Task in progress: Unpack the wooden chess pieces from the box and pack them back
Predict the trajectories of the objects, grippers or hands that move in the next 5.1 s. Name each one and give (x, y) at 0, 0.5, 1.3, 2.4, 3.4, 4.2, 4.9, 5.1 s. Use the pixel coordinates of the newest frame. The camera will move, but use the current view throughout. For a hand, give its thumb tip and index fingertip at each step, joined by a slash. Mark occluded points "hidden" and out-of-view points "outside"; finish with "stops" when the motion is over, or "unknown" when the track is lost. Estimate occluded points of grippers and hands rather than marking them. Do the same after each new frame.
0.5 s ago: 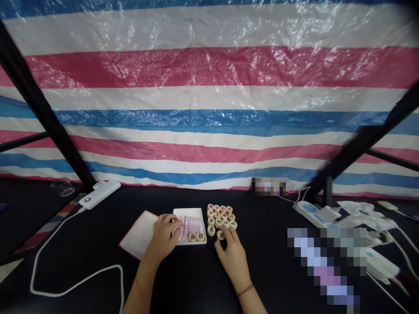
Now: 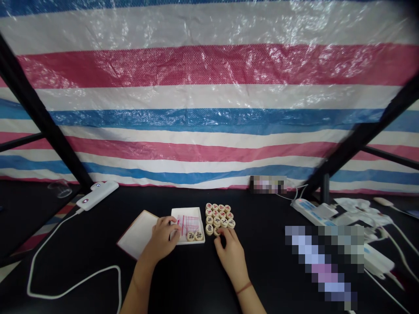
round wooden chess piece: hidden (197, 237) (217, 229) stops
round wooden chess piece: (191, 235) (191, 236) (191, 237) (191, 235) (201, 237) (230, 231) (226, 233) (226, 233)
round wooden chess piece: hidden hidden hidden hidden hidden (189, 226) (209, 242) (214, 239)
left hand: (177, 231)/(181, 232) (198, 237)/(196, 238) (196, 240)/(199, 231) (196, 235)/(194, 238) (201, 238)/(201, 237) (194, 228)/(193, 218) (203, 242)/(212, 232) (206, 243)/(211, 229)
right hand: (220, 235)/(216, 232) (200, 245)/(197, 237) (219, 233)/(216, 225) (201, 242)/(201, 231) (204, 243)/(198, 235) (227, 232)/(229, 226) (208, 245)/(209, 238) (214, 241)/(214, 235)

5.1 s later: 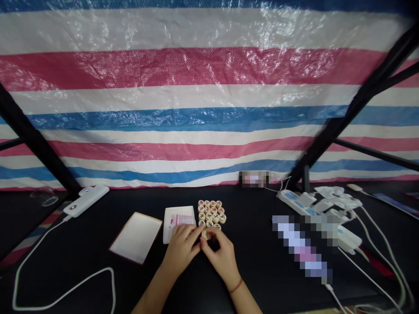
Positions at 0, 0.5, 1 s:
round wooden chess piece: (206, 235) (218, 227) (217, 225)
right hand: (206, 236)/(206, 231) (218, 230)/(216, 224) (219, 230)/(217, 222)

